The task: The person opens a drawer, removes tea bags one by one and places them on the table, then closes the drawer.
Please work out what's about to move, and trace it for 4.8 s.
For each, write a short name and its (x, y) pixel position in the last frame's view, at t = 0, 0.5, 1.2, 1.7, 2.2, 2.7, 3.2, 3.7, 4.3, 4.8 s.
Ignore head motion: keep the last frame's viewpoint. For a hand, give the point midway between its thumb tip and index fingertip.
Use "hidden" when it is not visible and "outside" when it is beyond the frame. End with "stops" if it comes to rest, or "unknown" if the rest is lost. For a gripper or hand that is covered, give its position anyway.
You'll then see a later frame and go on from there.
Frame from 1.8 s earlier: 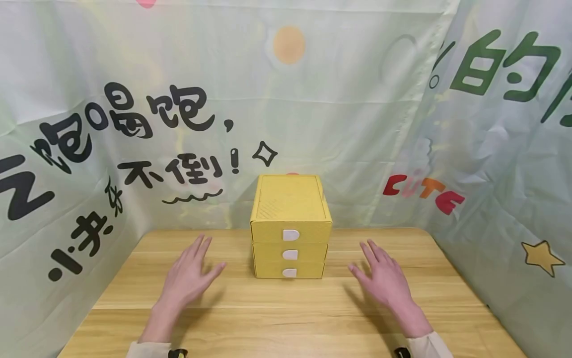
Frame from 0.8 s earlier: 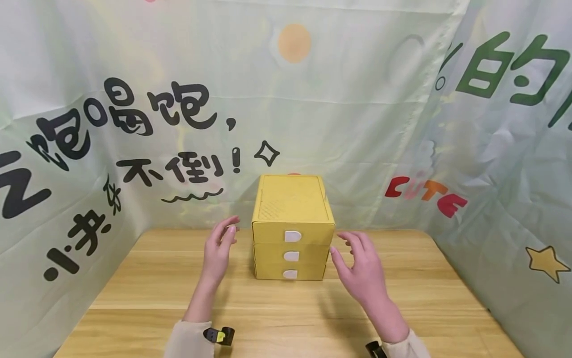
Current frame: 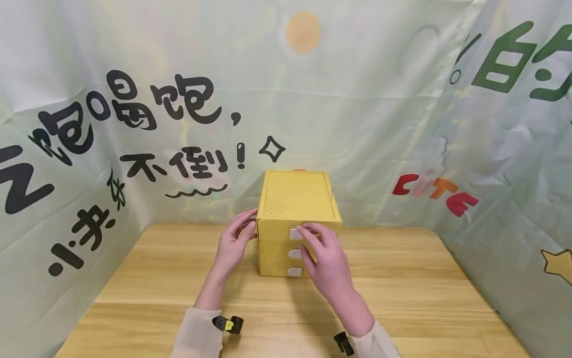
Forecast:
yellow plastic drawer with white handle: (298, 232) (298, 231) (299, 232) (299, 235) (299, 239) (299, 242) (300, 247) stops
right hand: (304, 237) (300, 234) (299, 236) (301, 242) (301, 245) (301, 252) (302, 260) (301, 264) (310, 260) (324, 233)

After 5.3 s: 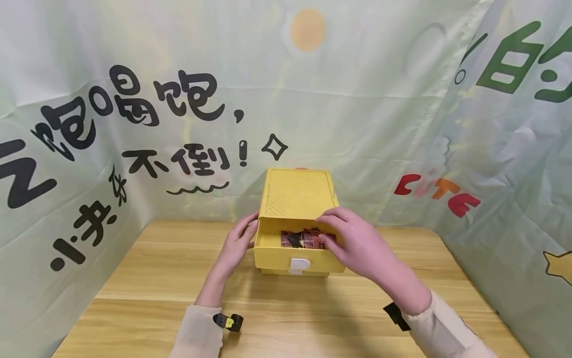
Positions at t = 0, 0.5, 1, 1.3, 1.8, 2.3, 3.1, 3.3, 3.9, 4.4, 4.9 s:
black tea bag with pink label: (313, 240) (313, 240) (311, 239) (313, 238) (314, 240) (316, 241) (318, 241) (319, 242) (320, 242) (325, 241) (329, 237)
right hand: (322, 232) (318, 237) (319, 245) (321, 246) (316, 246) (321, 245) (317, 240) (317, 240) (322, 245) (321, 239) (326, 227)

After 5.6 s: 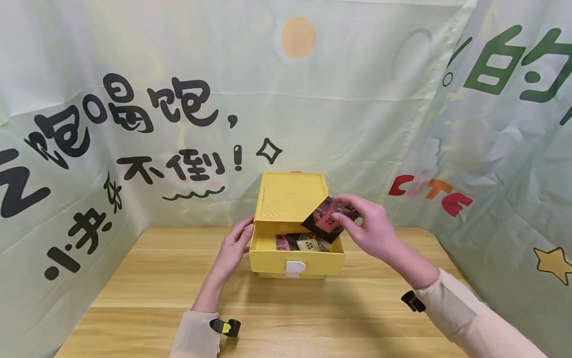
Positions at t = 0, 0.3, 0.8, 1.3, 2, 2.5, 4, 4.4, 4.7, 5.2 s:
black tea bag with pink label: hidden hidden hidden (362, 220) (358, 232) (355, 239) (352, 246) (352, 245) (353, 245) (353, 252)
right hand: (337, 208) (348, 202) (368, 196) (371, 208) (361, 223) (353, 232) (347, 241) (347, 241) (348, 240) (353, 229)

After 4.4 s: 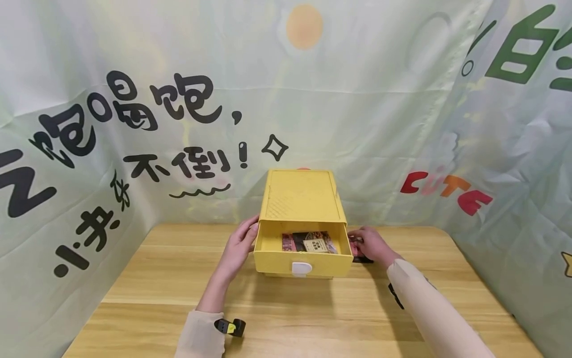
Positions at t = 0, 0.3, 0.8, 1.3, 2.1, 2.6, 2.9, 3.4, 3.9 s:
black tea bag with pink label: (359, 250) (360, 251) (362, 268) stops
right hand: (356, 240) (357, 239) (363, 228) (366, 222) (361, 220) (341, 226) (331, 232) (321, 245) (317, 247)

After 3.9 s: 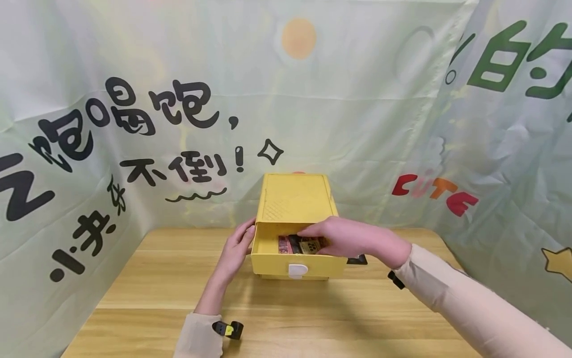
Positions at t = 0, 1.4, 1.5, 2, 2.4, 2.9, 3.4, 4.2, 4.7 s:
black tea bag with cream label: (308, 246) (308, 246) (308, 246) (308, 246) (310, 247) (311, 246) (311, 242) (329, 212) (362, 199)
right hand: (312, 247) (309, 251) (308, 250) (313, 243) (313, 242) (315, 245) (320, 240) (342, 208) (373, 192)

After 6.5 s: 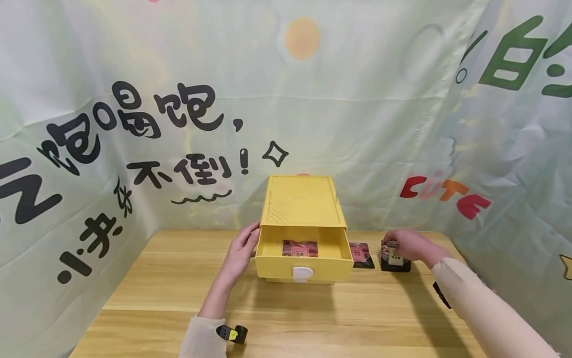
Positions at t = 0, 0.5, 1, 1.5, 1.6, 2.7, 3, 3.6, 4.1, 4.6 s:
right hand: (397, 250) (387, 249) (386, 249) (384, 247) (383, 248) (381, 221) (374, 218) (348, 220) (323, 238) (311, 252)

